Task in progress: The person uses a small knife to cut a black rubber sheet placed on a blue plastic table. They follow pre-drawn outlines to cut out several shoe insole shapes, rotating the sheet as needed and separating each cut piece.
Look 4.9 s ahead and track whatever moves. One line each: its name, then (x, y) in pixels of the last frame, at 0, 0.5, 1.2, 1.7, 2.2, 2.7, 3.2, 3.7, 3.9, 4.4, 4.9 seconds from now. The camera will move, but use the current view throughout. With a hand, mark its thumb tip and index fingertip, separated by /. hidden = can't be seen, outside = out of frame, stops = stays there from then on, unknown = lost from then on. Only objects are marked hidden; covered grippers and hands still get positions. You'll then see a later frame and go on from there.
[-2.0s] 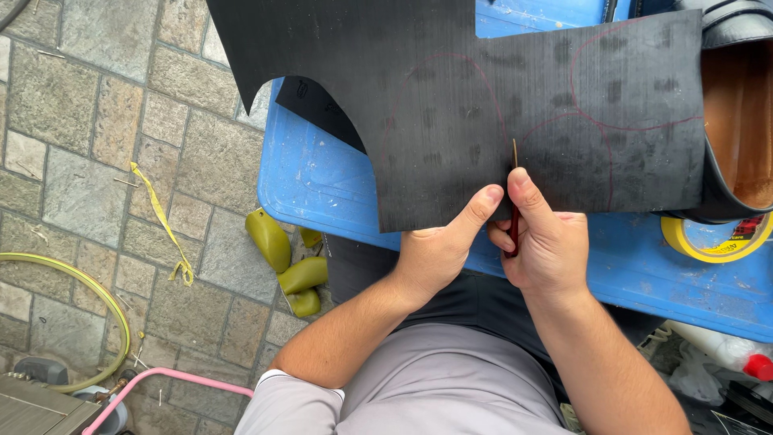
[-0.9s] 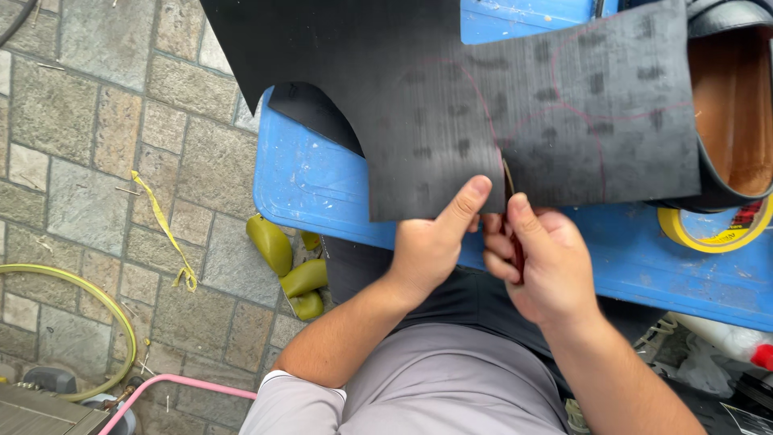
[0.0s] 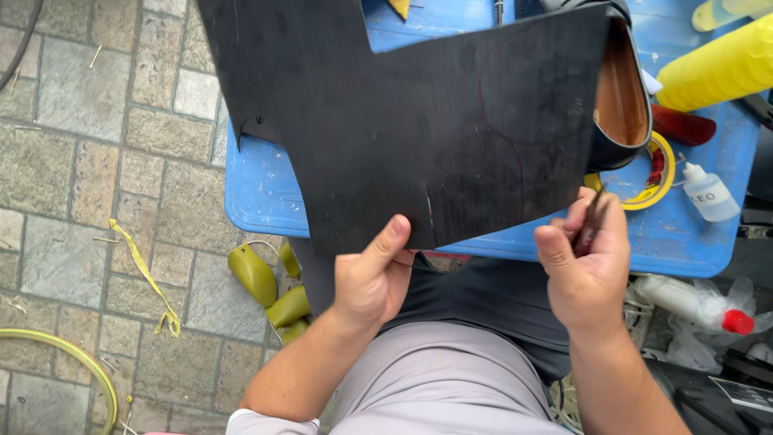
large black rubber sheet: (368, 121) (344, 177) (329, 162) (327, 152) (331, 152) (333, 153) (330, 154) (335, 153) (333, 152) (329, 151) (323, 149)
red-handled thread snips: (591, 222) (562, 252) (469, 242) (455, 229) (455, 221) (454, 216) (451, 213) (451, 202) (445, 200) (441, 194) (434, 184)
left hand: (396, 227)/(395, 194) (420, 259)/(425, 241) (414, 233)/(416, 212) (411, 227)/(423, 223) (421, 232)/(434, 233) (422, 230)/(431, 224) (423, 229)/(434, 228) (427, 230)/(438, 244) (425, 227)/(435, 239) (418, 223)/(431, 237) (419, 223)/(430, 232)
right hand: (544, 228)/(577, 230) (527, 252)/(538, 250) (473, 223)/(446, 251) (454, 211)/(435, 231) (450, 197)/(448, 224) (453, 196)/(444, 214) (450, 196)/(441, 213) (449, 185)/(439, 204) (444, 181)/(437, 204) (436, 175)/(431, 201) (427, 162)/(420, 182)

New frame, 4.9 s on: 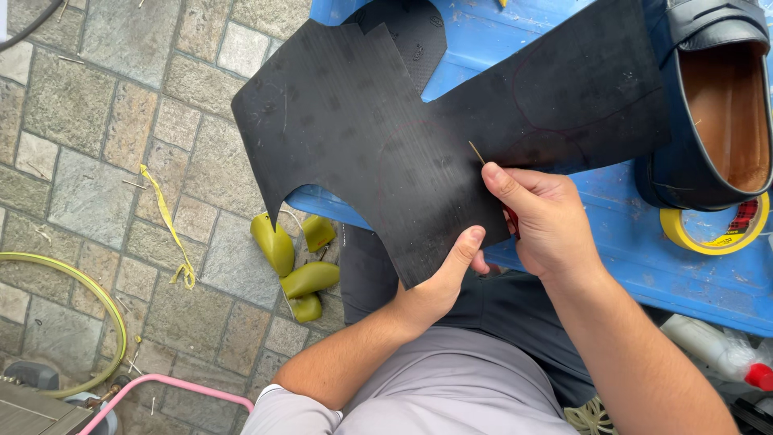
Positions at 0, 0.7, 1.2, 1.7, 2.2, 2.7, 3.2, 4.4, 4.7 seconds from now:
large black rubber sheet: (386, 135) (450, 128) (447, 125) (446, 126) stops
red-handled thread snips: (496, 191) (526, 170) (521, 165) (516, 157) (512, 148) (526, 151) (512, 143) stops
left hand: (475, 230)/(484, 241) (467, 188)/(514, 72) (461, 195)/(506, 66) (462, 197)/(505, 65) (462, 197)/(495, 65) (467, 189)/(497, 59) (465, 188)/(493, 59) (463, 192)/(495, 66) (466, 192)/(505, 69)
right hand: (495, 167)/(480, 186) (524, 157)/(519, 175) (520, 156)/(507, 158) (514, 149)/(503, 160) (511, 143)/(507, 153) (527, 140)/(514, 163) (515, 137)/(510, 155) (508, 140)/(505, 153) (512, 145)/(507, 161)

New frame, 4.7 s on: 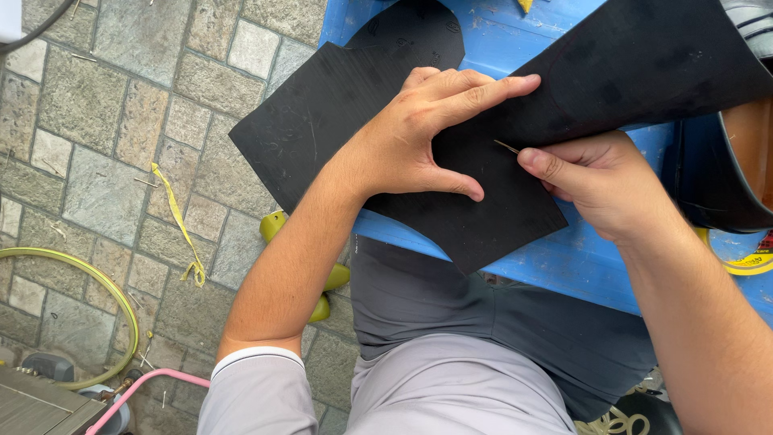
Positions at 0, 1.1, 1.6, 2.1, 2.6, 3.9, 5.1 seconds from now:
large black rubber sheet: (459, 143) (374, 178) (465, 93) (456, 104) (463, 102) (458, 99) (452, 100)
red-handled thread snips: (527, 158) (515, 305) (536, 228) (520, 230) (525, 217) (530, 200) (532, 181)
left hand: (483, 208)/(530, 83) (406, 290)/(387, 220) (444, 154)/(451, 118) (468, 252)/(462, 205) (477, 212)/(488, 205) (484, 218)/(499, 207) (486, 221)/(493, 206)
right hand: (531, 157)/(525, 173) (494, 324)/(498, 323) (554, 196)/(509, 228) (535, 203)/(488, 201) (539, 184)/(505, 206) (538, 176)/(514, 205) (538, 149)/(516, 179)

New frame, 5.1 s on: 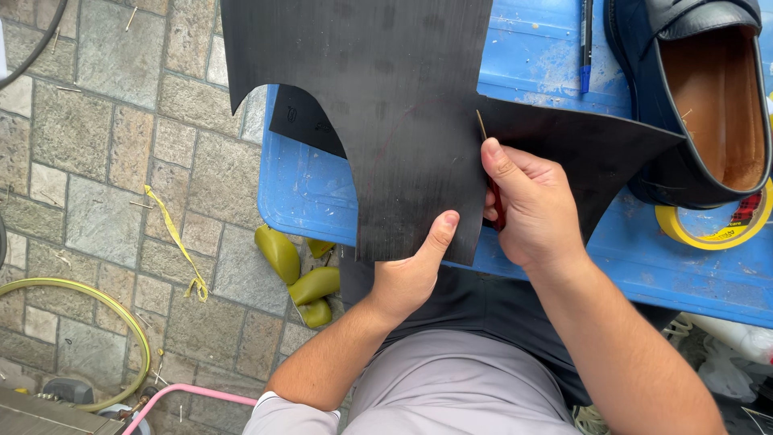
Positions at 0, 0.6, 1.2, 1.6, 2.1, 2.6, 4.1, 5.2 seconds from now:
large black rubber sheet: (405, 103) (407, 102) (406, 99) (407, 99) (406, 102) (403, 109) (480, 82) (483, 130)
red-handled thread snips: (493, 175) (501, 171) (500, 168) (501, 159) (502, 161) (498, 184) (679, 260) (521, 238)
rectangular black rubber offcut: hidden hidden hidden hidden hidden hidden (542, 267) (511, 296)
left hand: (451, 219)/(458, 204) (448, 221)/(451, 205) (446, 222)/(446, 204) (447, 223)/(447, 205) (438, 226)/(438, 210) (406, 264)/(403, 216) (283, 129)/(391, 104) (457, 219)/(467, 214)
right hand: (495, 143)/(478, 174) (498, 139)/(489, 171) (499, 136)/(495, 173) (496, 130)/(497, 168) (493, 130)/(488, 162) (498, 162)/(493, 206) (605, 255)/(647, 254) (543, 210)/(492, 229)

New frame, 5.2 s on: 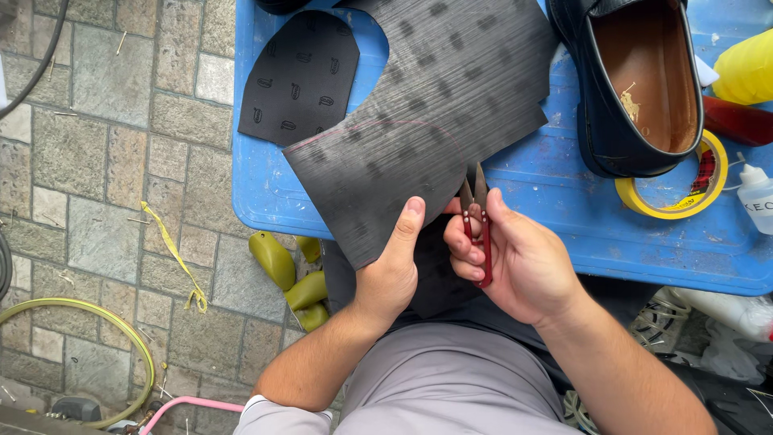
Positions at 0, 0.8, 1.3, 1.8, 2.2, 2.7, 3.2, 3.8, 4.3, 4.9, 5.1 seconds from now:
large black rubber sheet: (429, 115) (432, 124) (433, 122) (439, 122) (439, 123) (439, 118) (443, 118) (442, 118) (421, 99) (417, 99) (423, 97)
red-handled thread snips: (477, 220) (480, 198) (477, 198) (481, 195) (483, 193) (482, 189) (482, 191) (481, 189) (473, 213) (562, 147) (467, 149)
left hand: (411, 205)/(423, 200) (431, 214)/(450, 213) (435, 200)/(448, 220) (439, 203)/(458, 216) (438, 204)/(453, 218) (439, 209)/(452, 214) (433, 210)/(446, 222) (436, 211)/(448, 219) (402, 170)/(413, 163) (389, 165)/(400, 161) (395, 174)/(411, 162)
right hand: (497, 190)/(448, 214) (492, 171)/(475, 204) (489, 175)/(475, 213) (490, 164)/(478, 209) (494, 165)/(485, 203) (491, 156)/(480, 194) (487, 165)/(483, 211) (491, 161)/(482, 202) (489, 204)/(445, 219) (542, 166)/(511, 162) (464, 159)/(439, 156)

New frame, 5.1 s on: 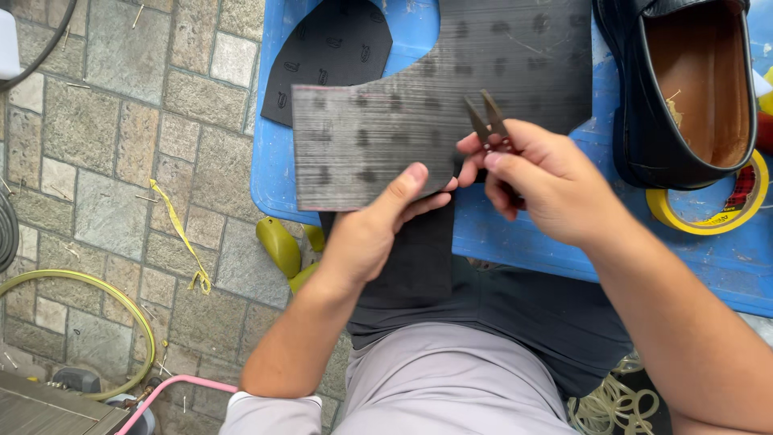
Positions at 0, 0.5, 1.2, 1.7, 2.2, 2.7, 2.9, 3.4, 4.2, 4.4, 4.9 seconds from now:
large black rubber sheet: (459, 91) (457, 107) (451, 115) (460, 121) (459, 116) (462, 115) (465, 114) (472, 125) (468, 119) stops
red-handled thread snips: (498, 147) (496, 211) (470, 209) (476, 201) (475, 206) (479, 204) (480, 203) (489, 211) (481, 208) (477, 200) (474, 199)
left hand: (423, 168)/(439, 158) (413, 174)/(424, 163) (418, 191)/(434, 213) (426, 197)/(449, 207) (428, 199)/(449, 210) (432, 198)/(455, 211) (430, 197)/(454, 211) (439, 208)/(455, 221) (432, 211)/(450, 218) (436, 208)/(452, 223) (429, 209)/(435, 233)
right hand: (494, 157)/(467, 153) (498, 182)/(465, 221) (487, 176)/(459, 207) (488, 181)/(463, 211) (484, 182)/(470, 217) (487, 176)/(475, 216) (488, 178)/(474, 218) (492, 178)/(477, 214) (488, 176)/(471, 215) (481, 171)/(472, 211) (474, 174)/(469, 217)

